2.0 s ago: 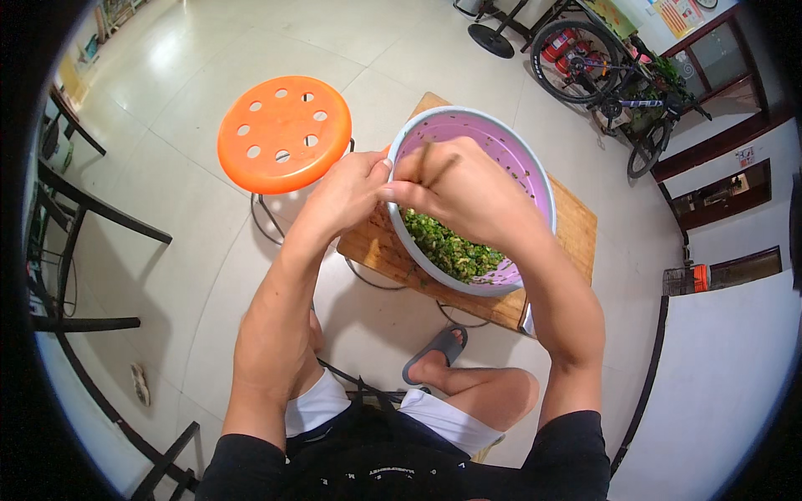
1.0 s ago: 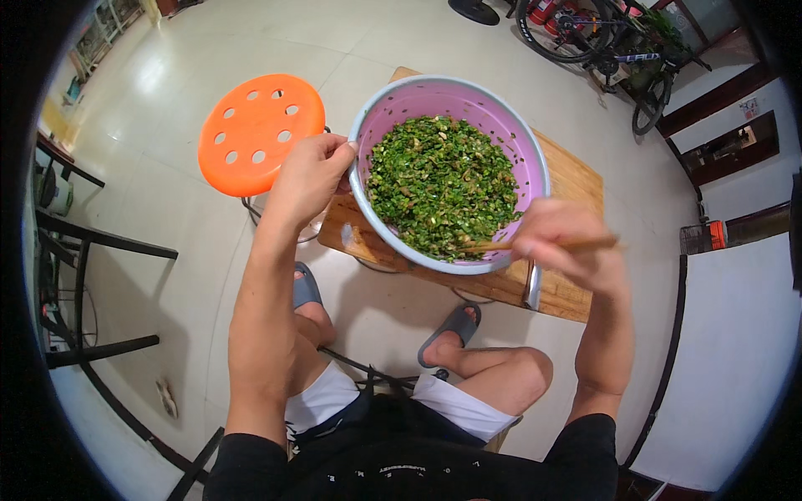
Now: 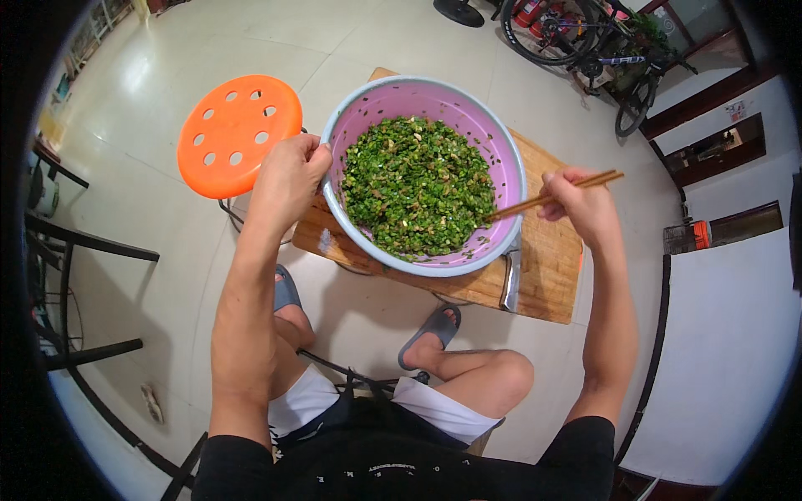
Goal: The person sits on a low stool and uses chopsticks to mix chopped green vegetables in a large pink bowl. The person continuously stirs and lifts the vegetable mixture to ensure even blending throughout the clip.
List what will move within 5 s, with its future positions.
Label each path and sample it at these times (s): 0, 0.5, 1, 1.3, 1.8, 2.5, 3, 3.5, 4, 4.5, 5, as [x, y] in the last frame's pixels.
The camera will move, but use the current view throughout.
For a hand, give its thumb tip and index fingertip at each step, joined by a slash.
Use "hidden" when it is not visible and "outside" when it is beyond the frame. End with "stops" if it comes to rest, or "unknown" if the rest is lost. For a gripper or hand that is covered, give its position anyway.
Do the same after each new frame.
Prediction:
pair of wooden chopsticks: [553, 197] [536, 143] [558, 204] [547, 143] [558, 158] [523, 103] [403, 81] [534, 113] [428, 96] [494, 99] [510, 139]
right hand: [547, 174]/[545, 193] [512, 125]/[518, 142] [558, 178]/[557, 199] [542, 119]/[543, 138] [542, 147]/[546, 154] [514, 89]/[513, 97] [383, 86]/[392, 92] [530, 91]/[527, 98] [395, 101]/[403, 111] [488, 82]/[482, 91] [507, 113]/[500, 128]

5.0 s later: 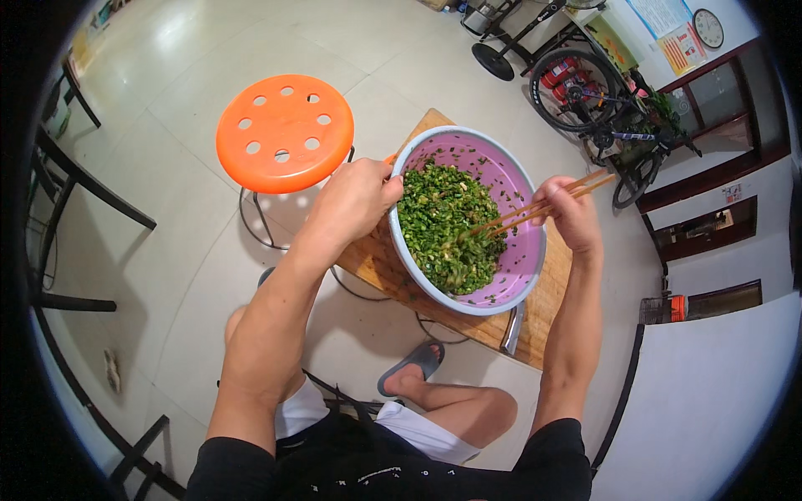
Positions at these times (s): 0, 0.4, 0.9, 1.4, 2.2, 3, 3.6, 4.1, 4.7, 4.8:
pair of wooden chopsticks: [543, 205] [504, 156] [574, 203] [574, 216] [570, 194] [527, 145] [541, 146] [491, 109] [500, 113] [493, 105]
right hand: [546, 184]/[536, 194] [499, 142]/[492, 152] [581, 178]/[576, 192] [572, 201]/[572, 207] [571, 173]/[568, 188] [515, 129]/[519, 146] [538, 126]/[539, 139] [481, 94]/[484, 111] [495, 104]/[492, 111] [484, 97]/[482, 104]

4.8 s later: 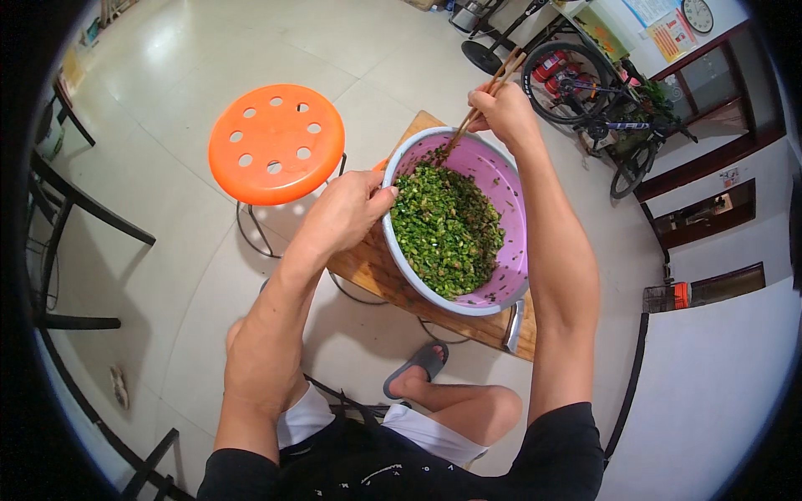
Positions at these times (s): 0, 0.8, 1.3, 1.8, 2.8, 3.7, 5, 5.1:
pair of wooden chopsticks: [482, 104] [433, 114] [422, 224] [437, 146] [386, 233] [514, 321] [559, 285] [568, 248]
chopped green vegetable mixture: [445, 228] [445, 232] [454, 239] [439, 243] [476, 228] [454, 240] [446, 237] [443, 234]
left hand: [392, 191]/[381, 203] [392, 193]/[395, 200] [382, 192]/[394, 201] [378, 187]/[391, 202] [372, 173]/[371, 189] [385, 185]/[374, 195] stops
right hand: [472, 97]/[471, 104] [420, 112]/[425, 113] [399, 241]/[406, 234] [428, 145]/[426, 149] [390, 241]/[395, 236] [498, 312]/[497, 316] [543, 281]/[539, 286] [552, 241]/[549, 245]

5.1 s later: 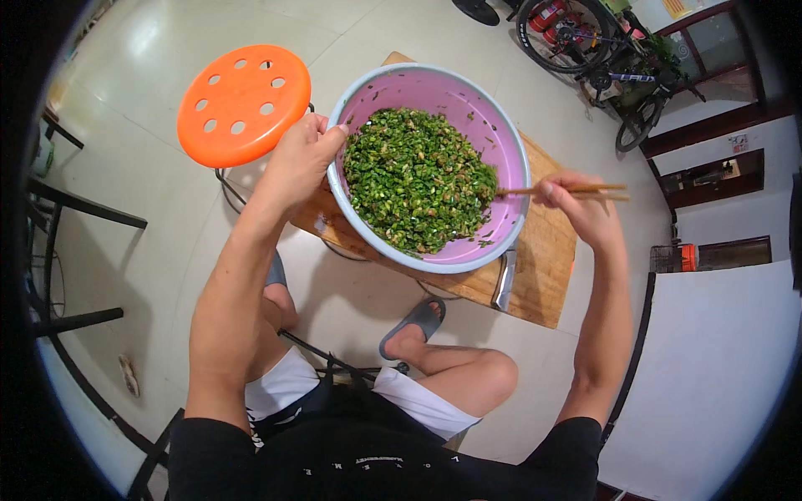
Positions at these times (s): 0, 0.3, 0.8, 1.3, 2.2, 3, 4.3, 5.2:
pair of wooden chopsticks: [561, 192] [575, 172] [562, 182] [539, 146] [553, 182] [491, 155] [480, 159] [549, 177]
right hand: [542, 183]/[540, 188] [569, 154]/[564, 161] [556, 168]/[551, 176] [518, 131]/[515, 134] [549, 172]/[538, 172] [471, 147]/[464, 147] [453, 156]/[451, 144] [542, 164]/[528, 165]

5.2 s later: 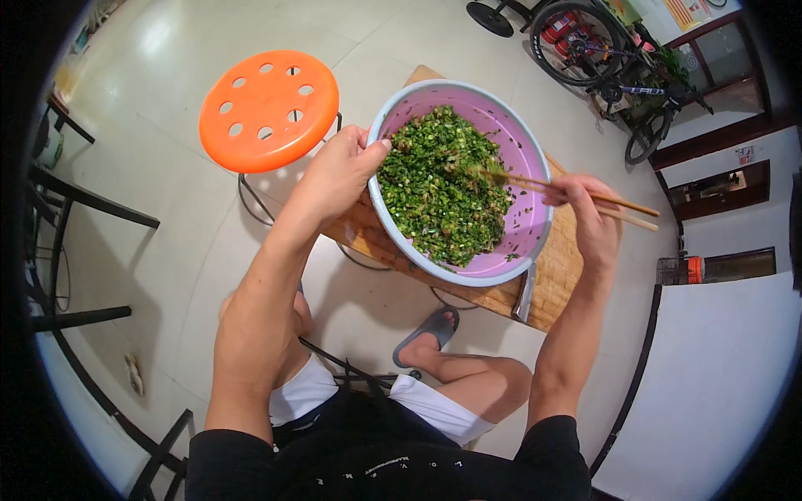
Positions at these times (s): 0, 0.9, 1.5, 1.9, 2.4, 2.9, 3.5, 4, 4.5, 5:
pair of wooden chopsticks: [574, 195] [563, 218] [552, 209] [532, 251] [580, 216] [522, 178] [540, 196] [504, 206] [525, 135] [554, 175]
right hand: [568, 184]/[554, 184] [545, 211]/[536, 212] [541, 198]/[531, 200] [506, 258]/[506, 251] [565, 207]/[557, 203] [500, 173]/[496, 167] [524, 188]/[516, 189] [474, 209]/[467, 203] [512, 127]/[501, 128] [535, 167]/[524, 173]

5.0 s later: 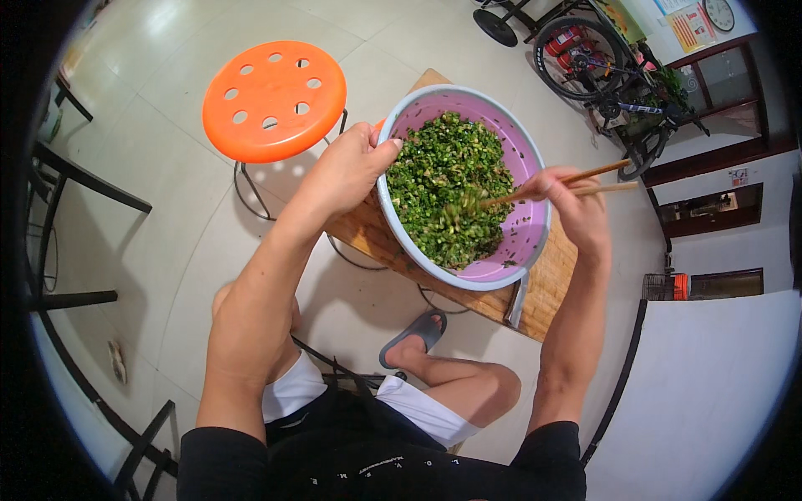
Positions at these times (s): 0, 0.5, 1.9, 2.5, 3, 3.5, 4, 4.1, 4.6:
pair of wooden chopsticks: [556, 187] [508, 192] [510, 191] [532, 181] [557, 185] [544, 228] [561, 187] [564, 204] [506, 258]
right hand: [539, 178]/[527, 182] [488, 182]/[479, 189] [491, 184]/[483, 182] [518, 164]/[504, 168] [548, 175]/[540, 172] [519, 216]/[509, 222] [547, 171]/[536, 173] [548, 191]/[540, 196] [470, 258]/[471, 251]

